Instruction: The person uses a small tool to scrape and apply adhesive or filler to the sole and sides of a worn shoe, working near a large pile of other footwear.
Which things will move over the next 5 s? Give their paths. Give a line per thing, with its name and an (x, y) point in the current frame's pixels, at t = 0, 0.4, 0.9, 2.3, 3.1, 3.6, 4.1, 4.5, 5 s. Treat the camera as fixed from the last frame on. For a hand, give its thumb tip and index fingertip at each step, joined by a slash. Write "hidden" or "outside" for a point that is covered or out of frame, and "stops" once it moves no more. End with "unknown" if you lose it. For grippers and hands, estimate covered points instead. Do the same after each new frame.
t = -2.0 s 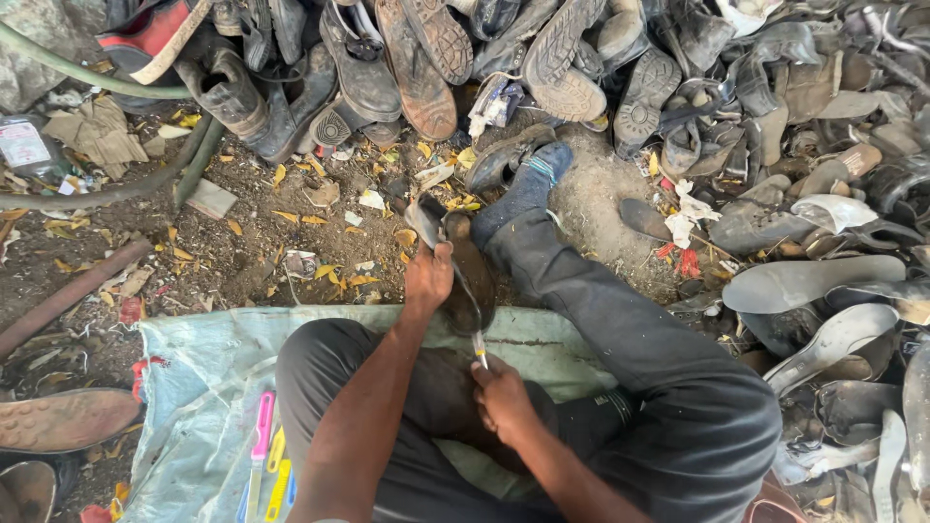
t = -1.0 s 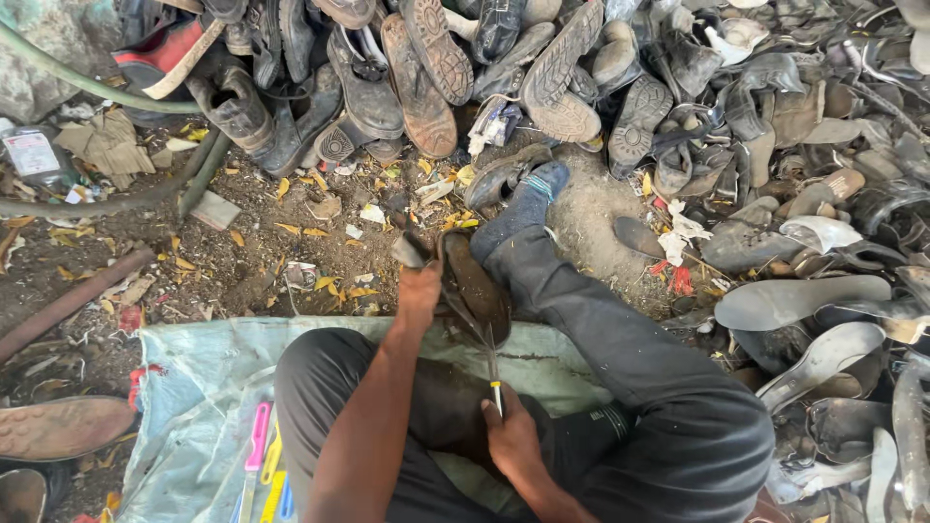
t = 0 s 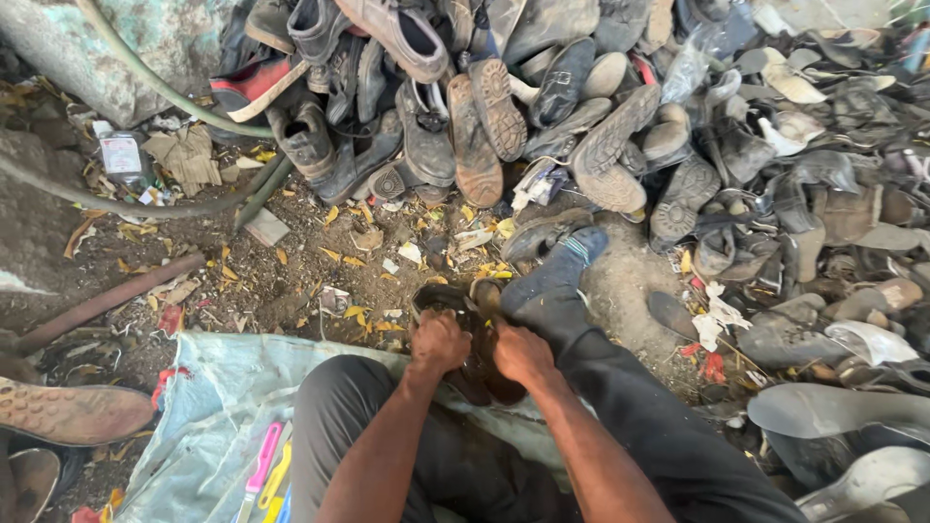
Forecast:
knife with yellow-banded handle: (490, 325) (495, 343) (494, 380) (519, 396) (504, 385) (515, 367) (536, 376) (514, 372) (532, 362)
worn brown shoe sole: (493, 334) (488, 334) (489, 337) (497, 340) (488, 340) (476, 330) (402, 327) hidden hidden
dark brown shoe upper: (442, 312) (440, 311) (436, 318) (469, 290) (750, 276) hidden hidden hidden hidden
left hand: (467, 337)/(447, 317) (461, 333)/(449, 320) (455, 336)/(449, 313) (524, 359)/(503, 295) (720, 415)/(734, 375) (469, 321)/(441, 320) (364, 342)/(369, 340) (306, 305)/(284, 287) (493, 266)/(477, 258)
right hand: (500, 344)/(495, 322) (503, 359)/(504, 354) (505, 392)/(506, 385) (522, 417)/(522, 395) (510, 418)/(515, 389) (513, 399)/(523, 380) (532, 407)/(542, 383) (515, 406)/(524, 381) (526, 396)/(538, 377)

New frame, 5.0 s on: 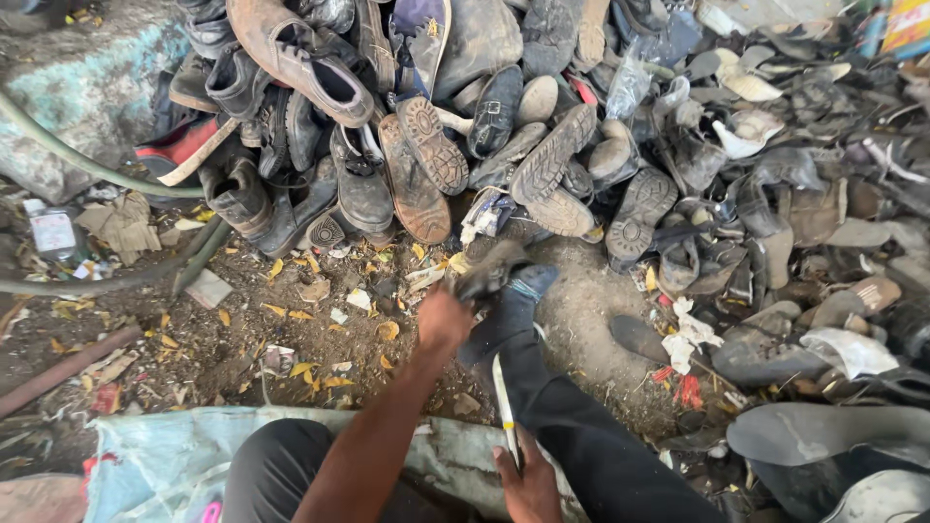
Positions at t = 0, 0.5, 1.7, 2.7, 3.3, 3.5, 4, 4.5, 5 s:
knife with yellow-banded handle: (506, 411) (507, 415) (459, 404) (461, 412) (441, 426) (440, 420) (418, 435) (414, 463) (434, 485)
dusty black shoe: (487, 275) (393, 383) (424, 389) (426, 395) (424, 388) (420, 388) (418, 390) (418, 411) (440, 422)
left hand: (463, 305)/(448, 297) (435, 405)/(421, 395) (437, 398)/(435, 382) (438, 389)/(429, 378) (435, 386)/(431, 375) (436, 386)/(430, 373) (434, 383)/(432, 369) (436, 384)/(433, 377) (440, 443)/(437, 414)
right hand: (498, 451)/(514, 427) (498, 455)/(515, 425) (461, 419)/(466, 403) (457, 421)/(457, 410) (445, 441)/(436, 437) (445, 441)/(437, 439) (414, 448)/(418, 444) (403, 472)/(410, 472) (430, 507)/(425, 504)

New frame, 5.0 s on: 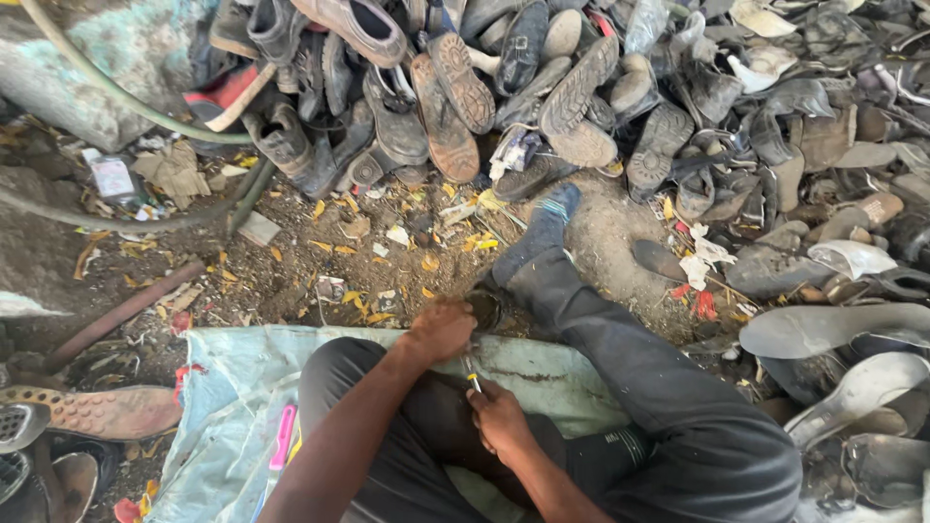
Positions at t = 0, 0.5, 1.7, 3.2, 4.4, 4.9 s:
knife with yellow-banded handle: (472, 376) (520, 360) (500, 341) (511, 339) (489, 384) (495, 385)
dusty black shoe: (478, 312) (501, 299) (490, 292) (500, 298) (487, 285) (485, 303)
left hand: (473, 346)/(466, 324) (517, 324)/(504, 316) (497, 293)/(499, 295) (498, 310)/(494, 301) (489, 299)/(488, 287) (472, 338)/(455, 304)
right hand: (471, 393)/(466, 393) (521, 377)/(521, 371) (494, 358)/(487, 363) (511, 351)/(508, 342) (488, 400)/(484, 385) (491, 396)/(485, 391)

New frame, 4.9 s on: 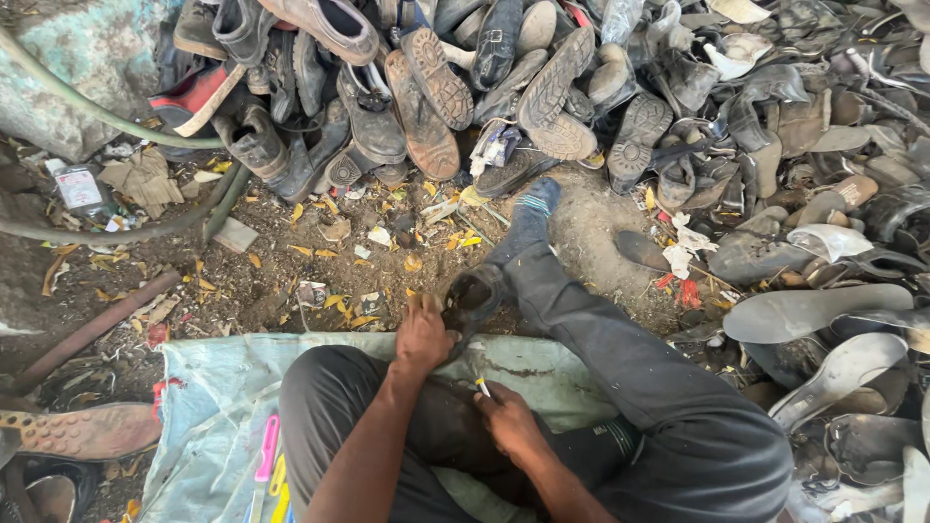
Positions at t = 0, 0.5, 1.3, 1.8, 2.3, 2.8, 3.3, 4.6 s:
knife with yellow-banded handle: (481, 385) (504, 349) (503, 375) (495, 400) (483, 407) (490, 345) stops
dusty black shoe: (471, 302) (487, 287) (492, 293) (489, 301) (488, 320) (446, 315) (453, 313) (451, 331)
left hand: (458, 338)/(441, 303) (496, 331)/(485, 320) (501, 327)/(497, 321) (497, 320)/(498, 319) (469, 306)/(481, 304) (461, 327)/(448, 323) (457, 332)/(446, 334) (456, 355)/(446, 368)
right hand: (477, 396)/(471, 391) (503, 365)/(500, 356) (494, 388)/(490, 391) (487, 406)/(493, 396) (474, 422)/(478, 418) (494, 358)/(497, 336) (495, 358)/(490, 341) (499, 362)/(489, 349)

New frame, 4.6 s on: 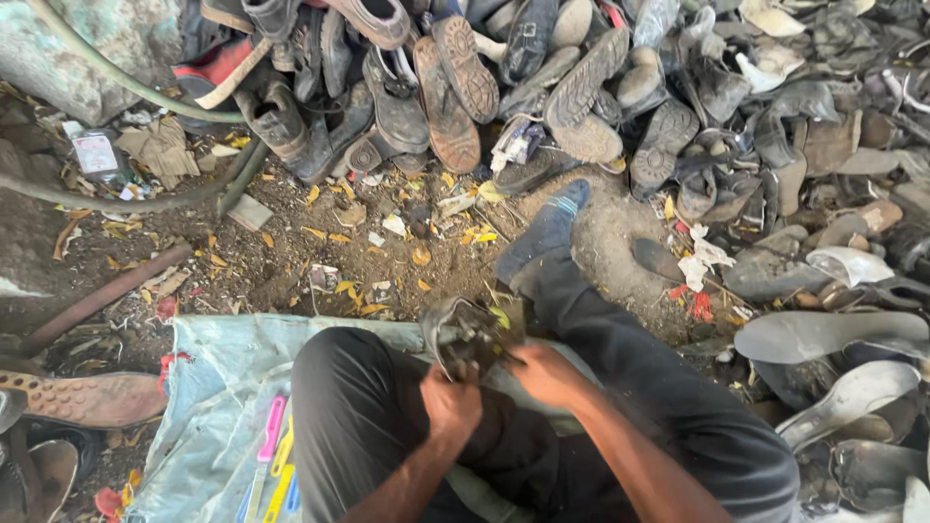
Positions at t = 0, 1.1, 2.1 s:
knife with yellow-banded handle: (500, 349) (533, 374) (518, 337)
dusty black shoe: (468, 334) (492, 291) (443, 233)
left hand: (471, 360)/(460, 372) (501, 319)/(475, 301) (488, 261)/(473, 241)
right hand: (515, 369)/(504, 355) (534, 389)/(538, 366) (524, 364)/(527, 342)

